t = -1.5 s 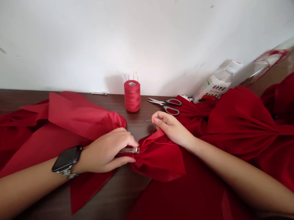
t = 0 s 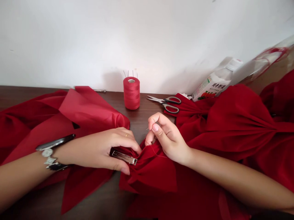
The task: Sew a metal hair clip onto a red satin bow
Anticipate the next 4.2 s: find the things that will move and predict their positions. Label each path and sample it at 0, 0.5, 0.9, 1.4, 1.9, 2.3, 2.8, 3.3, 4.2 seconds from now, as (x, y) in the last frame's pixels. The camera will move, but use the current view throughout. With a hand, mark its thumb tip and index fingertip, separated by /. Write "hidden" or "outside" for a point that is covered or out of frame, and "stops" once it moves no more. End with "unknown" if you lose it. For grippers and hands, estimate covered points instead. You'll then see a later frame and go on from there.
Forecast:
red satin bow: (133, 156) (130, 160) (127, 152) (123, 136) (123, 138) (124, 139) (123, 135) (125, 140) (125, 141)
metal hair clip: (124, 157) (121, 162) (118, 154) (120, 138) (121, 142) (118, 143) (124, 143) (126, 152) (119, 152)
sewing needle with red thread: (149, 129) (151, 132) (146, 136) (143, 161) (141, 155) (145, 151) (146, 147) (141, 148) hidden
left hand: (129, 175)/(137, 160) (124, 176)/(132, 159) (123, 157)/(118, 159) (117, 138)/(132, 136) (129, 142)/(123, 145) (131, 147)/(131, 139) (129, 135)/(126, 136) (133, 144)/(128, 144) (127, 156)/(125, 153)
right hand: (152, 123)/(152, 130) (155, 129)/(153, 134) (145, 132)/(146, 140) (141, 155)/(148, 163) (140, 150)/(146, 157) (143, 147)/(146, 153) (143, 145)/(147, 150) (139, 144)/(141, 149) (142, 150)/(144, 149)

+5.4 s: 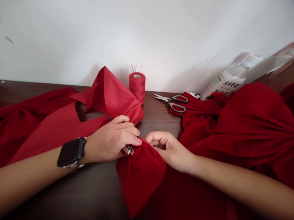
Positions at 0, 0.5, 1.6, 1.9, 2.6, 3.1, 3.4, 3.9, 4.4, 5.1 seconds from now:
red satin bow: (131, 139) (131, 139) (132, 139) (132, 139) (135, 138) (135, 140) (135, 140) (135, 141) (134, 145) (131, 138)
metal hair clip: (130, 150) (130, 148) (132, 146) (133, 148) (137, 143) (137, 146) (137, 144) (139, 146) (136, 144) (130, 141)
sewing needle with red thread: hidden hidden (132, 148) (134, 148) (139, 140) (138, 142) (137, 140) hidden hidden (130, 136)
left hand: (136, 140)/(135, 147) (136, 140)/(135, 146) (135, 137)/(135, 143) (136, 136)/(137, 144) (141, 139)/(150, 120) (142, 143)/(156, 122) (140, 141)/(153, 121) (139, 141)/(149, 141) (142, 148)/(160, 157) (131, 138)/(144, 128)
right hand: (144, 151)/(146, 154) (145, 150)/(147, 155) (145, 149)/(148, 154) (144, 153)/(149, 155) (141, 156)/(148, 152) (142, 161)/(143, 156) (145, 160)/(141, 153) (140, 151)/(151, 155) (148, 150)/(160, 154) (154, 140)/(161, 145)

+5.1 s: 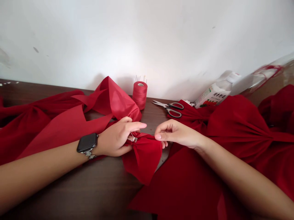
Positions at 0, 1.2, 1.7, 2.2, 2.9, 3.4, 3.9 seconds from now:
red satin bow: (133, 136) (136, 146) (137, 147) (137, 148) (159, 141) (146, 151) (159, 140)
metal hair clip: (132, 139) (140, 152) (143, 155) (140, 157) (153, 152) (140, 158) (158, 139)
sewing needle with red thread: (132, 135) hidden hidden (190, 102) (163, 136) (149, 152) hidden
left hand: (133, 137)/(144, 128) (137, 150)/(152, 138) (139, 153)/(159, 141) (142, 160)/(155, 149) (142, 167)/(147, 175) (129, 128)/(138, 130) (127, 152)/(134, 133)
right hand: (154, 137)/(159, 144) (139, 149)/(140, 148) (142, 146)/(145, 147) (190, 97)/(191, 101) (189, 153)/(190, 146) (147, 159)/(146, 151) (164, 144)/(164, 141)

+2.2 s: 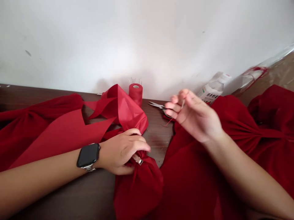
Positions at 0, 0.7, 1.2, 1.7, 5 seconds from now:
red satin bow: (134, 150) (153, 142) (143, 152) (155, 141) (147, 150)
metal hair clip: (137, 159) (148, 153) (137, 159) (154, 140) (146, 143)
sewing needle with red thread: (183, 104) (158, 137) (147, 153) hidden (163, 136)
left hand: (140, 161)/(152, 150) (138, 168)/(143, 176) (125, 130)/(134, 132) (123, 154)/(129, 136) (111, 152)/(128, 159)
right hand: (182, 99)/(184, 103) (180, 153)/(180, 145) (144, 160)/(143, 152) (159, 145)/(159, 142) (170, 142)/(156, 133)

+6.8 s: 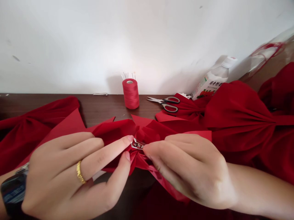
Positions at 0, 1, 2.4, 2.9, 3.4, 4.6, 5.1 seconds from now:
red satin bow: (142, 150) (138, 162) (135, 170) (133, 175) (135, 165) (136, 158) (146, 139)
metal hair clip: (138, 145) hidden hidden (134, 162) (135, 161) (142, 159) (149, 133)
sewing needle with red thread: (140, 149) hidden hidden (136, 167) (141, 165) (144, 171) (148, 142)
left hand: (110, 165)/(133, 168) (123, 152)/(133, 157) (126, 151)/(135, 151) unknown
right hand: (158, 152)/(157, 170) (143, 160)/(142, 168) (141, 160)/(147, 164) (142, 168)/(148, 171) (143, 177)/(134, 154) (143, 188)/(146, 167) (145, 160)/(152, 137)

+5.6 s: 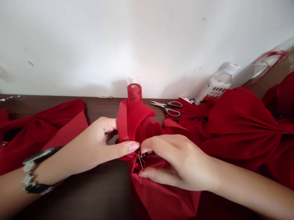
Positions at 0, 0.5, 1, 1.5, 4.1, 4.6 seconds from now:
red satin bow: (145, 153) (144, 146) (144, 146) (144, 149) (139, 152) (140, 151)
metal hair clip: (142, 155) (145, 148) (145, 147) (146, 152) (142, 159) (142, 156)
sewing needle with red thread: (141, 162) (144, 154) (144, 153) (144, 156) (145, 169) (146, 165)
left hand: (138, 148)/(135, 144) (137, 140)/(123, 150) (137, 138)/(120, 151) (136, 143)/(118, 154) (138, 145)/(128, 147) (138, 144)/(144, 131)
right hand: (140, 175)/(142, 156) (153, 160)/(151, 165) (164, 156)/(155, 166) (154, 170)/(154, 167) (158, 184)/(154, 181) (163, 174)/(155, 177)

